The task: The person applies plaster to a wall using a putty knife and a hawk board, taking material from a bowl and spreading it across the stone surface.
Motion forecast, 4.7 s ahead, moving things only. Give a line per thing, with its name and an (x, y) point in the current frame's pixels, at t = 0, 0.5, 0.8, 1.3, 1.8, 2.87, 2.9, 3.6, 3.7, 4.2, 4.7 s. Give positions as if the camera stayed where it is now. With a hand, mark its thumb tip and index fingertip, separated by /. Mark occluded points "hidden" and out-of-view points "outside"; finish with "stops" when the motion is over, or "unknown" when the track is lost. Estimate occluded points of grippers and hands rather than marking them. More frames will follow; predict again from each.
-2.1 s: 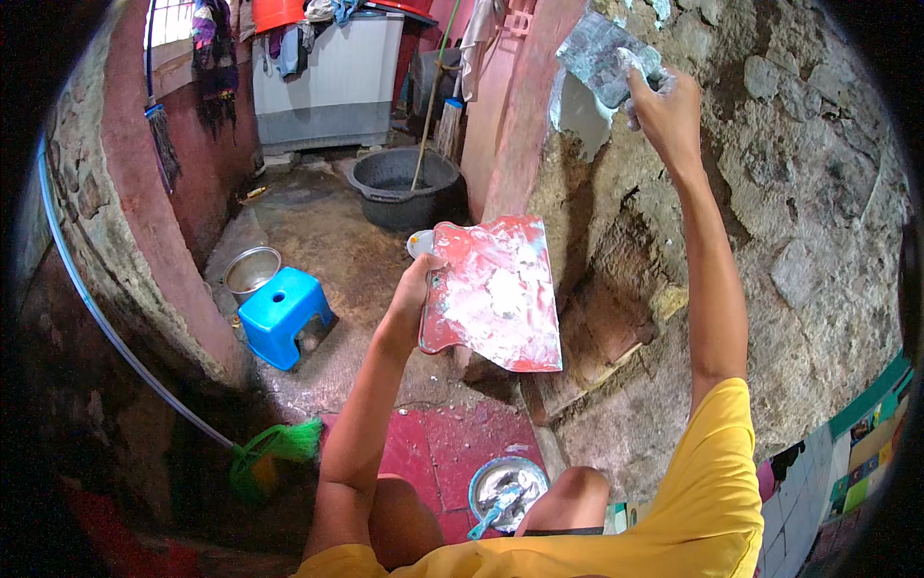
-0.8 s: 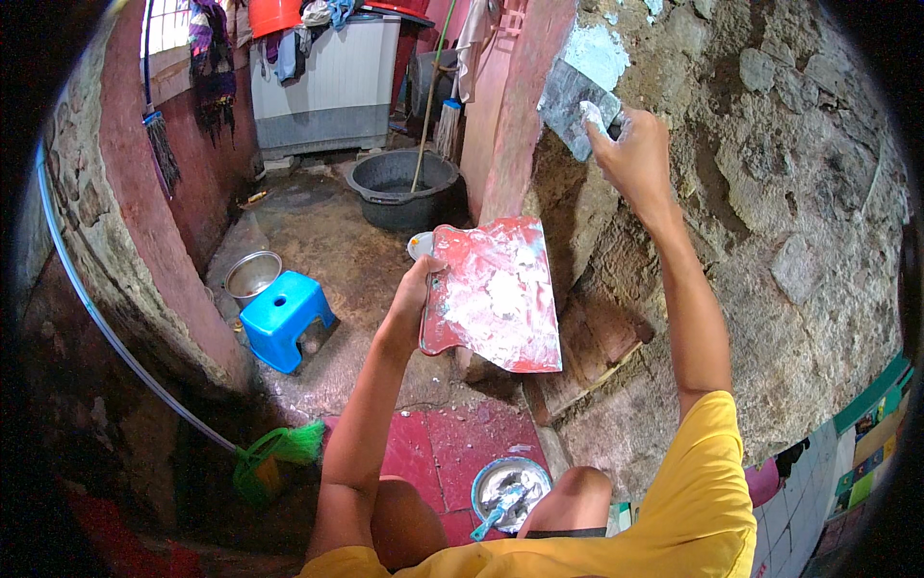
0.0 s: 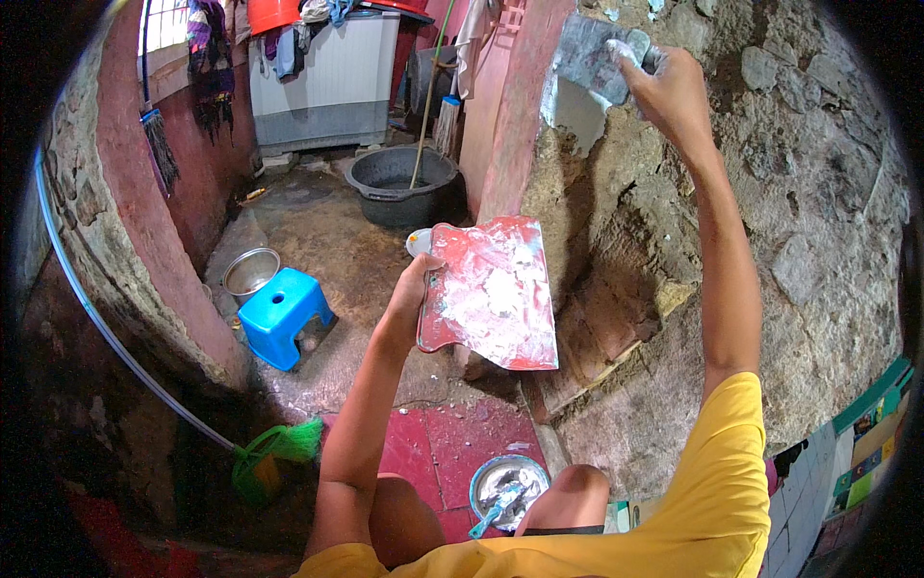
red plastic hawk board: (491, 293) (491, 292) (490, 292) (489, 293) (491, 293) (487, 293) (488, 291) (459, 307) (453, 318) (437, 410) (444, 402)
metal putty knife: (596, 59) (575, 85) (583, 57) (573, 89) (577, 77) (631, 47) (646, 57) (566, 317) (579, 323) (544, 357) (520, 395)
left hand: (439, 261)/(457, 259) (441, 261)/(461, 257) (438, 260)/(461, 256) (437, 258)/(459, 256) (438, 258)/(461, 255) (433, 258)/(456, 255) (433, 259)/(455, 256) (402, 272)/(416, 279) (399, 279)/(415, 286) (439, 341)/(447, 349) (437, 351)/(447, 357)
right hand: (615, 52)/(636, 71) (583, 81)/(612, 95) (589, 58)/(621, 70) (582, 84)/(613, 97) (592, 75)/(618, 89) (674, 63)/(668, 60) (687, 75)/(678, 71) (592, 304)/(578, 302) (602, 311)/(591, 308) (558, 328)/(551, 320) (527, 370)/(517, 363)

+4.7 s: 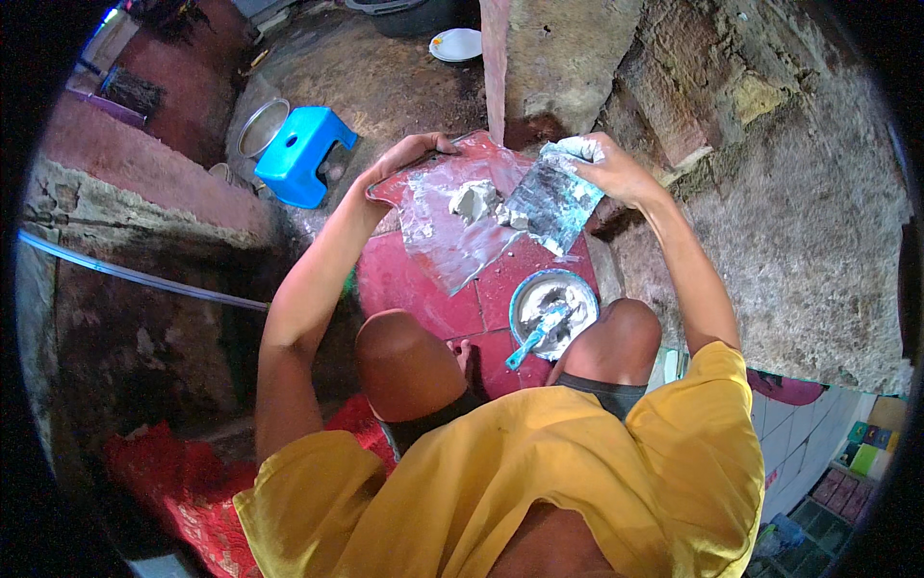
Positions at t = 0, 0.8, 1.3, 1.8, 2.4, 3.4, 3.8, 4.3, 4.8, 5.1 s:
red plastic hawk board: (459, 210) (465, 164) (445, 95) (435, 113) (436, 120) stops
metal putty knife: (553, 199) (600, 130) outside outside outside outside outside outside outside outside
left hand: (446, 149)/(458, 155) (410, 124)/(432, 132) (368, 86)/(387, 86) (365, 103)/(381, 103) (368, 108)/(384, 108) (373, 111)/(387, 113) stops
right hand: (560, 166)/(548, 158) (639, 124)/(628, 106) outside outside outside outside outside outside outside outside

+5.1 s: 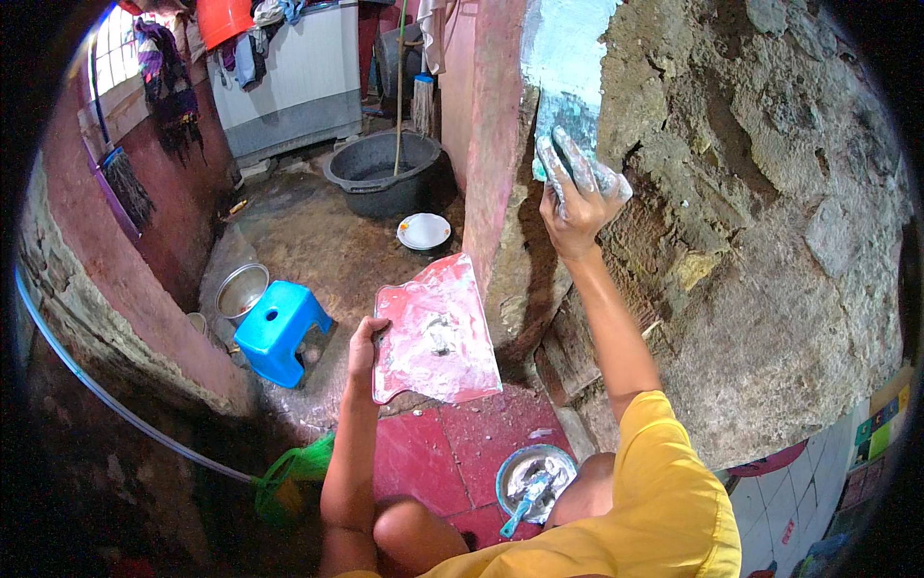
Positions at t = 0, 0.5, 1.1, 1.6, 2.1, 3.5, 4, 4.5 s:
metal putty knife: (567, 134) (576, 130) (564, 119) (560, 119) (566, 133) (590, 172) (577, 51) (543, 47)
right hand: (558, 183)/(551, 154) (567, 180)/(567, 153) (550, 174)/(551, 144) (547, 178)/(546, 143) (548, 193)/(554, 163) (578, 214)/(587, 191) outside outside

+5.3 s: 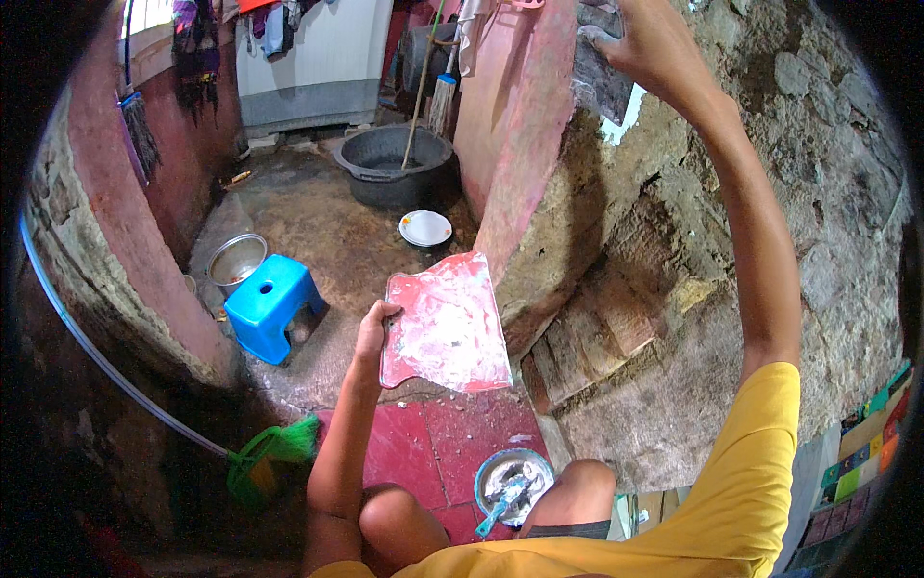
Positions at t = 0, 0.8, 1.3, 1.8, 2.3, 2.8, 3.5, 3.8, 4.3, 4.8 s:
metal putty knife: (602, 69) (611, 19) (606, 58) (603, 49) (634, 21) (610, 56) (619, 27) outside outside (685, 64)
right hand: (618, 26)/(608, 4) outside (605, 25)/outside (605, 18)/outside outside (611, 29)/outside outside outside outside (720, 53)/(726, 33)

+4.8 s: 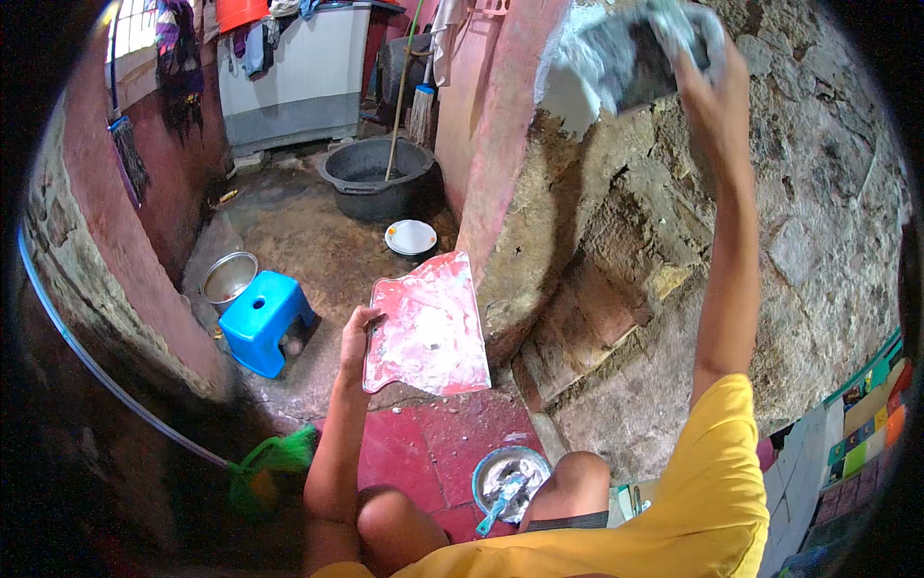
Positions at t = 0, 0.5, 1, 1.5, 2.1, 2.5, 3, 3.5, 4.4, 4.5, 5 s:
red plastic hawk board: (427, 328) (430, 328) (434, 327) (434, 328) (433, 328) (439, 328) (438, 328) (440, 328) (444, 326) (440, 327) (449, 335)
metal putty knife: (638, 58) (604, 68) (586, 37) (608, 9) (603, 22) (564, 27) (588, 0) (577, 7) outside outside (537, 289)
left hand: (371, 309)/(385, 311) (377, 312)/(395, 313) (383, 312)/(395, 315) (383, 312)/(398, 314) (384, 311)/(398, 315) (387, 311)/(401, 315) (388, 311)/(403, 314) (390, 309)/(407, 313) (396, 307)/(412, 311) (392, 308)/(407, 312) (401, 321)/(420, 314)
right hand: (672, 43)/(678, 22) (638, 58)/(641, 28) (618, 24)/outside outside outside outside outside outside outside outside (546, 267)/(539, 236)

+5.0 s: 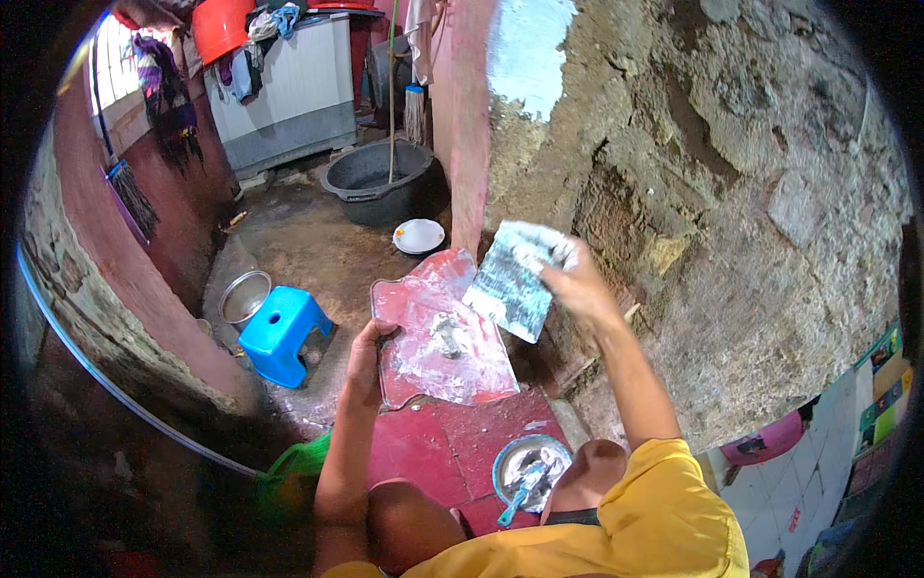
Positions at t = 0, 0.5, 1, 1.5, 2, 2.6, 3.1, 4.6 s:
red plastic hawk board: (440, 334) (452, 358) (438, 385) (429, 373) (447, 357) (424, 359) (423, 355) (434, 370)
metal putty knife: (515, 280) (545, 314) (534, 307) (512, 373) (516, 336) (550, 348) (560, 334) (501, 374)
left hand: (392, 326)/(411, 316) (402, 339)/(417, 338) (404, 343)/(414, 344) (401, 349)/(409, 348) (409, 355)/(425, 344) (385, 354)/(395, 340) (382, 351)/(395, 338) (407, 351)/(421, 352)
right hand: (521, 258)/(512, 226) (557, 302)/(553, 286) (540, 293)/(533, 272) (520, 351)/(505, 326) (542, 363)/(529, 344) (560, 387)/(550, 365) (564, 367)/(554, 342) (506, 358)/(488, 340)

